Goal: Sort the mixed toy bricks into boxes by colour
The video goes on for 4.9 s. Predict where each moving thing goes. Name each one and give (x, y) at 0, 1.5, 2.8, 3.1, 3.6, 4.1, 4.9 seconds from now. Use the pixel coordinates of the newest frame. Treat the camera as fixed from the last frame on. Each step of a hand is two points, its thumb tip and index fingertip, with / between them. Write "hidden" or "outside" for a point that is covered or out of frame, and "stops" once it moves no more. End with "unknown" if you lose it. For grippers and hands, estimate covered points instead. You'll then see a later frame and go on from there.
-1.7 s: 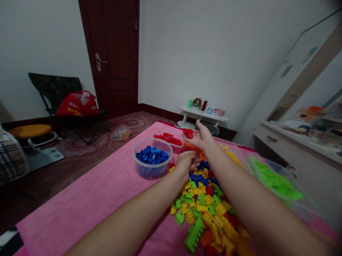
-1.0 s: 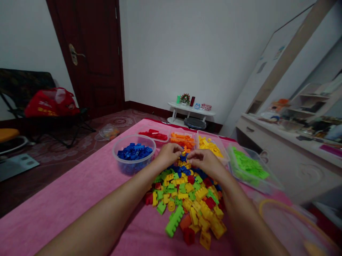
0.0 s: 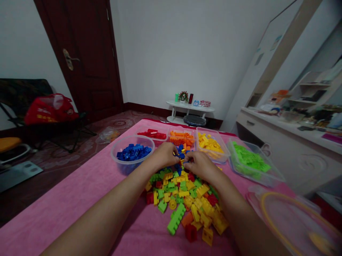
handful of blue bricks: hidden hidden hidden (187, 158) (187, 150) (155, 132) hidden
left hand: (177, 159)/(178, 157) (154, 131)/(150, 134) (168, 168)/(172, 166) (176, 159)/(175, 158) (182, 147)/(187, 151) (162, 124)/(164, 127) (166, 141)/(163, 142)
right hand: (186, 165)/(184, 164) (192, 146)/(191, 142) (180, 175)/(176, 171) (187, 164)/(184, 159) (187, 151)/(186, 145) (192, 144)/(190, 140) (178, 172)/(171, 168)

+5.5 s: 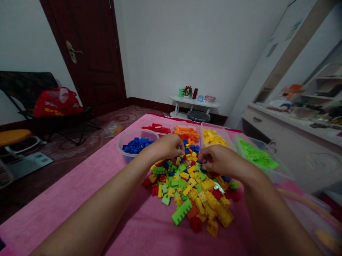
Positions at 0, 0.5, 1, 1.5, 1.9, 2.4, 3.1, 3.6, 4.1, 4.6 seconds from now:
handful of yellow bricks: hidden hidden hidden hidden hidden hidden hidden (202, 200) (189, 161) (189, 159)
left hand: (181, 154)/(183, 156) (193, 186)/(196, 179) (196, 141)/(196, 142) (200, 148)/(202, 140) (197, 149)/(201, 146) (197, 141)/(195, 139) (207, 174)/(208, 170) (193, 205)/(207, 186) (183, 159)/(188, 156) (180, 158)/(187, 150)
right hand: (205, 168)/(199, 164) (209, 190)/(204, 183) (202, 146)/(200, 146) (210, 135)/(199, 139) (205, 137)/(200, 140) (199, 142)/(196, 139) (217, 122)/(216, 126) (210, 229)/(204, 193) (190, 171)/(188, 152) (191, 165)/(189, 157)

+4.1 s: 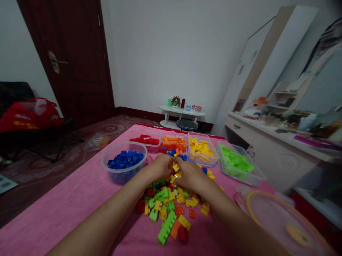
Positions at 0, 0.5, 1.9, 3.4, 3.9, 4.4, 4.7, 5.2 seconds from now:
handful of yellow bricks: (176, 171) (176, 169) (187, 156) hidden hidden hidden hidden hidden
left hand: (170, 170)/(175, 167) (167, 170)/(174, 161) (168, 169)/(171, 161) (187, 160)/(191, 158) (187, 157)/(190, 149) (179, 160)/(182, 158) (174, 168)/(176, 165) (171, 164)/(175, 163)
right hand: (177, 181)/(175, 162) (178, 176)/(176, 167) (182, 153)/(181, 152) (185, 157)/(182, 155) unknown

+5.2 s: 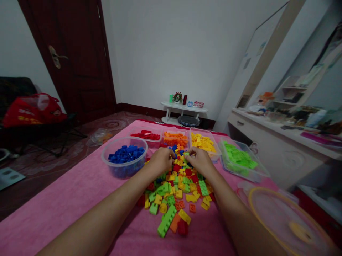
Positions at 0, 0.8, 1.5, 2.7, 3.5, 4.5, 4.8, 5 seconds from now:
handful of green bricks: (186, 154) (189, 157) (191, 160) (189, 155) hidden hidden hidden hidden
left hand: (172, 160)/(175, 158) (168, 171)/(170, 165) (178, 149)/(175, 147) (182, 145)/(179, 145) (184, 155)/(179, 158) (189, 191)/(189, 183) (182, 178)/(186, 179) (178, 174)/(183, 176)
right hand: (187, 155)/(187, 156) (187, 162)/(185, 159) (188, 146)/(184, 151) (186, 146)/(184, 147) (251, 127)/(237, 130) (204, 178)/(198, 170) (202, 176)/(200, 171) (203, 175)/(201, 170)

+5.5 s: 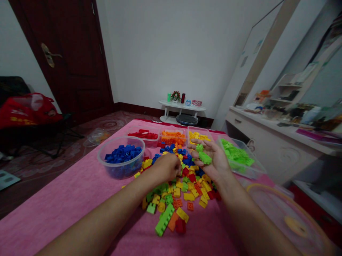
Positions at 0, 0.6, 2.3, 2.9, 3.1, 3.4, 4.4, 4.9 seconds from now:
handful of green bricks: (204, 155) (195, 156) (206, 156) hidden hidden hidden hidden hidden
left hand: (175, 171)/(178, 175) (179, 150)/(182, 147) (190, 155)/(192, 143) (184, 154)/(186, 150) (178, 164)/(180, 161) (173, 170)/(176, 167) (179, 162)/(179, 164) (185, 160)/(185, 161)
right hand: (202, 141)/(194, 142) (184, 158)/(185, 162) (201, 146)/(202, 147) (238, 140)/(238, 139) (206, 161)/(205, 159) (200, 177)/(198, 167) (197, 179)/(194, 171) (200, 171)/(199, 165)

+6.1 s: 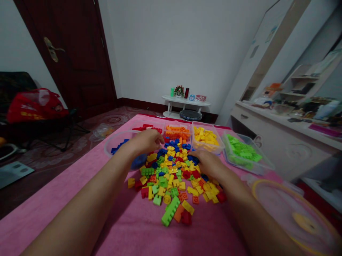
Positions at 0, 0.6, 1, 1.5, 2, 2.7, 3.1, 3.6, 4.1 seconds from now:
handful of blue bricks: hidden hidden (204, 171) (200, 170) (180, 153) (181, 154) (181, 155) hidden hidden
left hand: (159, 146)/(163, 144) (172, 159)/(178, 154) (179, 156)/(182, 156) (189, 159)/(189, 159) (183, 143)/(189, 146) unknown
right hand: (199, 165)/(188, 156) (203, 160)/(200, 156) (210, 179)/(206, 170) (209, 175)/(203, 169) (203, 155)/(197, 152) (205, 166)/(202, 166) (191, 147)/(187, 140) (201, 162)/(193, 154) (197, 167)/(193, 161)

